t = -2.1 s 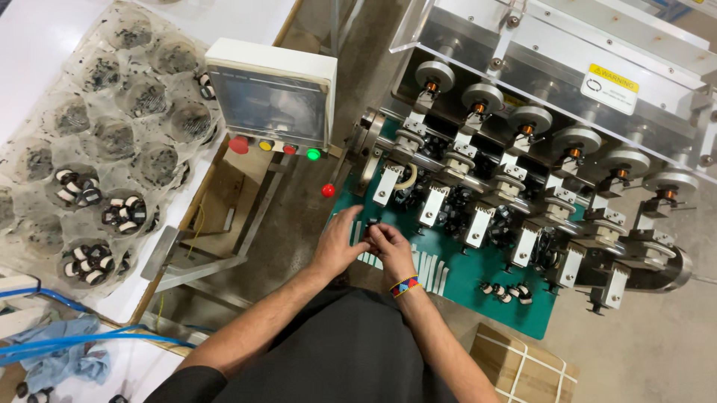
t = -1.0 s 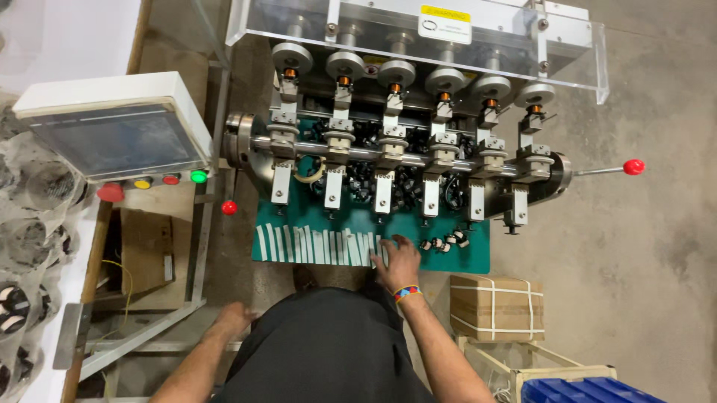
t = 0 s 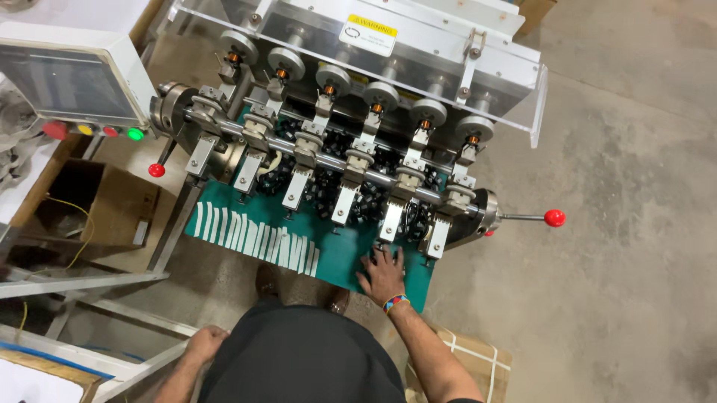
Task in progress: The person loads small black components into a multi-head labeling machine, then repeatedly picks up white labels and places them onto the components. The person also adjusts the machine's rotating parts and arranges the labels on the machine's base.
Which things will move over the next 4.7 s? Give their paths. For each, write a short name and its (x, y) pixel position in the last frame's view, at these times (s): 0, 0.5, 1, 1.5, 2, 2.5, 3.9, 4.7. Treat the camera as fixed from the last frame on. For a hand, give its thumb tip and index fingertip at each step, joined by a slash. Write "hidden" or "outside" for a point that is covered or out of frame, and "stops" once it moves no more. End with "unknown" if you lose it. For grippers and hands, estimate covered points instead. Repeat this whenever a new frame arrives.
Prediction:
bunch of black components with white tape: (381, 253) (390, 259) (389, 261) (389, 257) (355, 254) (148, 333) outside hidden
roll of masking tape: (268, 160) (268, 160) (268, 160) (268, 160) (268, 160) (268, 160) (271, 156) (327, 302)
left hand: (243, 322)/(236, 326) (245, 335)/(242, 336) (244, 335)/(240, 334) (231, 345)/(231, 344) (209, 366)/(209, 364) outside outside (323, 311)/(325, 285)
right hand: (358, 275)/(364, 257) (381, 274)/(387, 252) (380, 269)/(387, 255) (379, 261)/(387, 250) (331, 256)/(338, 250) (105, 366)/(99, 352) (252, 169)/(248, 155) (319, 316)/(327, 301)

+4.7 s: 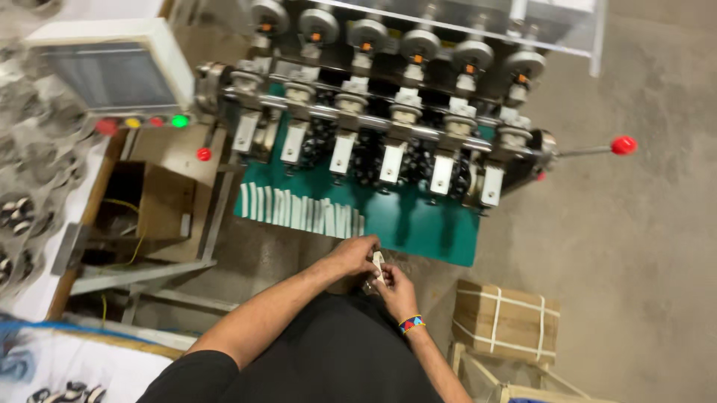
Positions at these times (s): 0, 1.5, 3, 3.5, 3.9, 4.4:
roll of masking tape: (379, 266) (391, 274) (385, 271) (383, 267) (379, 273) (373, 267)
left hand: (378, 273)/(376, 249) (396, 249)/(391, 230) (394, 224)/(390, 218) (384, 254)/(380, 235) (387, 224)/(384, 219) (374, 253)/(371, 235)
right hand: (374, 279)/(379, 265) (384, 265)/(386, 268) (394, 253)/(380, 266) (375, 259)/(376, 263) (386, 252)/(373, 264) (364, 255)/(365, 263)

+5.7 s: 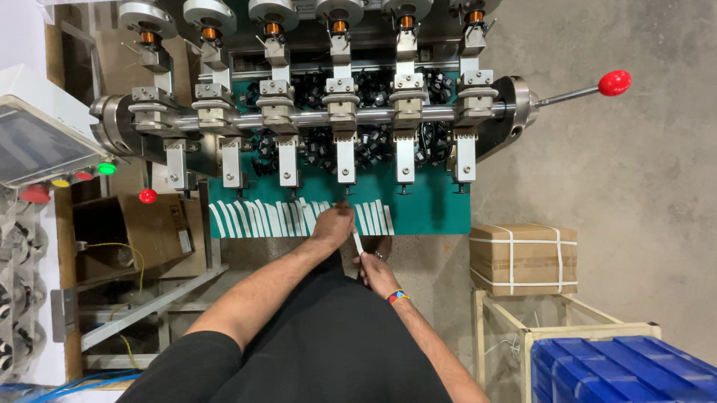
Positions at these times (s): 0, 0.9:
roll of masking tape: (363, 266) (400, 266)
white tape strip: (357, 240) (355, 220)
left hand: (355, 226)/(349, 224) (296, 262)/(289, 259)
right hand: (360, 250)/(351, 261) (384, 267)/(393, 266)

